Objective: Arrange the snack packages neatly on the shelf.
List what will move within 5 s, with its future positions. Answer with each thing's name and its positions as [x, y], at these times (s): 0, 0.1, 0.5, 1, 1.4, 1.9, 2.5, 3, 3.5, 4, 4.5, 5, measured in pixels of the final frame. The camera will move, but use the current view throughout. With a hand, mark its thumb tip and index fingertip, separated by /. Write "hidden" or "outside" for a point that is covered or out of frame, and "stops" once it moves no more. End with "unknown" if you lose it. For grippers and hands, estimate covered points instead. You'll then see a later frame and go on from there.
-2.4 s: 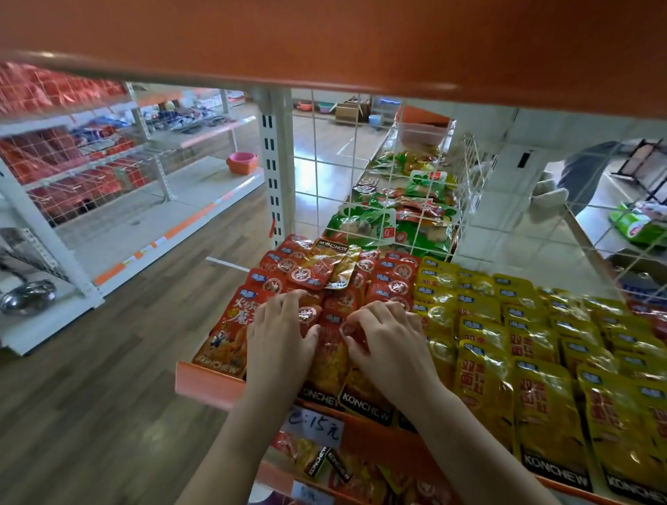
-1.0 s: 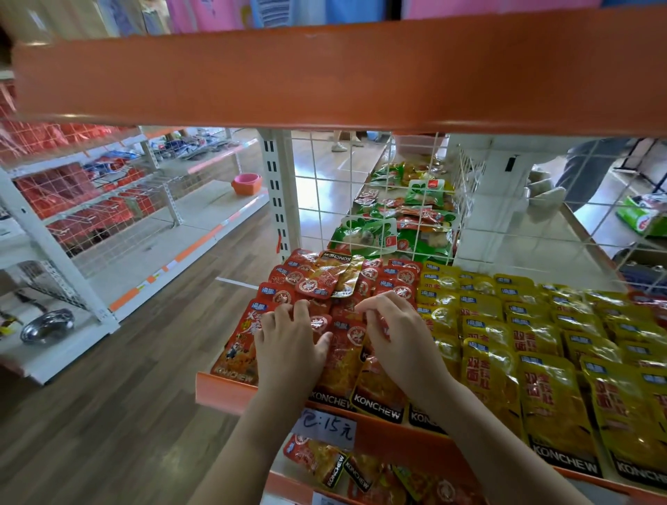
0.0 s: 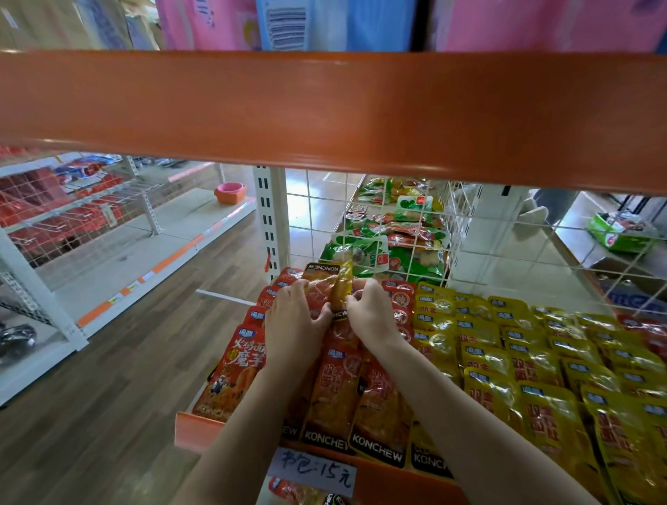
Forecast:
red KONCHEW snack packet: [318, 286] [310, 279] [300, 261] [416, 293] [472, 321] [535, 361] [640, 370] outside outside outside outside outside
yellow KONCHEW snack packet: [342, 288] [340, 284] [388, 290] [466, 347] [490, 379] [508, 381] [508, 381] [508, 381] [508, 381] [508, 381] [508, 381] [489, 377]
left hand: [328, 300]/[303, 277] [320, 293]/[295, 275] [307, 281]/[291, 269] [418, 306]/[400, 283] [473, 334]/[454, 307] [536, 390]/[522, 347] [608, 357]/[577, 319] outside outside outside outside [502, 334]/[495, 318]
right hand: [351, 292]/[353, 287] [358, 286]/[357, 279] [418, 285]/[408, 277] [486, 344]/[479, 327] [501, 368]/[487, 356] [602, 334]/[538, 334] [659, 383]/[660, 360] outside outside outside outside [664, 367]/[641, 355]

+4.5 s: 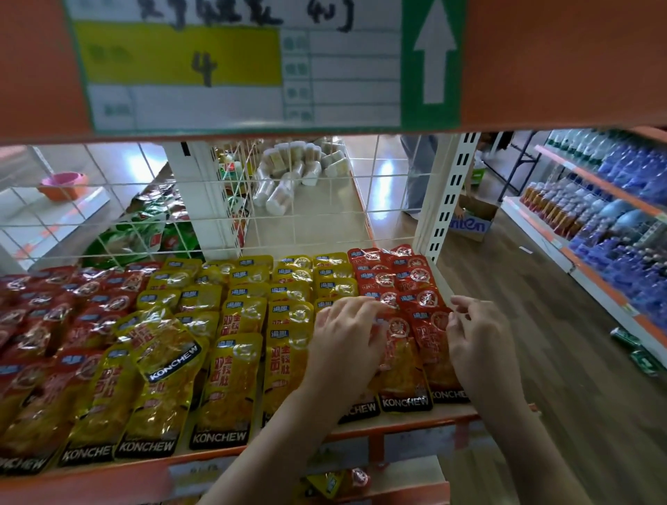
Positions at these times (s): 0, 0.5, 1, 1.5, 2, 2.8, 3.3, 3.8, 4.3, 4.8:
yellow KONCHEW snack packet: [164, 348] [151, 348] [139, 349] [136, 331] [126, 353] [243, 359] [242, 365] [227, 381] [225, 385] [222, 395]
left hand: [386, 318]/[385, 306] [182, 299]/[184, 284] [114, 320]/[110, 306] [118, 321]/[120, 298] [135, 305]/[133, 286] [240, 348]/[238, 315] [243, 334]/[232, 326] [235, 311]/[243, 308] [241, 313]/[248, 308] [192, 299]/[202, 294]
right hand: [449, 315]/[451, 299] [306, 294]/[295, 288] [139, 328]/[167, 306] [144, 352]/[166, 305] [155, 306]/[161, 313] [263, 307]/[265, 301] [264, 311]/[260, 300] [241, 326]/[242, 314] [227, 337]/[239, 327] [256, 314]/[261, 302]

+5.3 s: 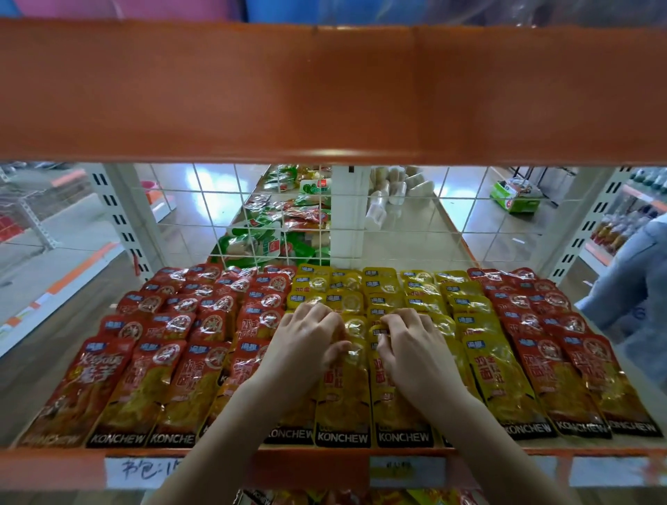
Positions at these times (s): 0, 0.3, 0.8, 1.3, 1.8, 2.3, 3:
left hand: [352, 342]/[345, 320] [343, 342]/[336, 312] [277, 324]/[285, 304] [211, 344]/[202, 321] [212, 342]/[206, 327] [219, 321]/[221, 302] [200, 306]/[210, 292]
right hand: [377, 330]/[381, 313] [350, 323]/[353, 304] [328, 318]/[332, 306] [238, 349]/[246, 325] [227, 332]/[229, 331] [239, 319]/[250, 303] [228, 311]/[236, 297]

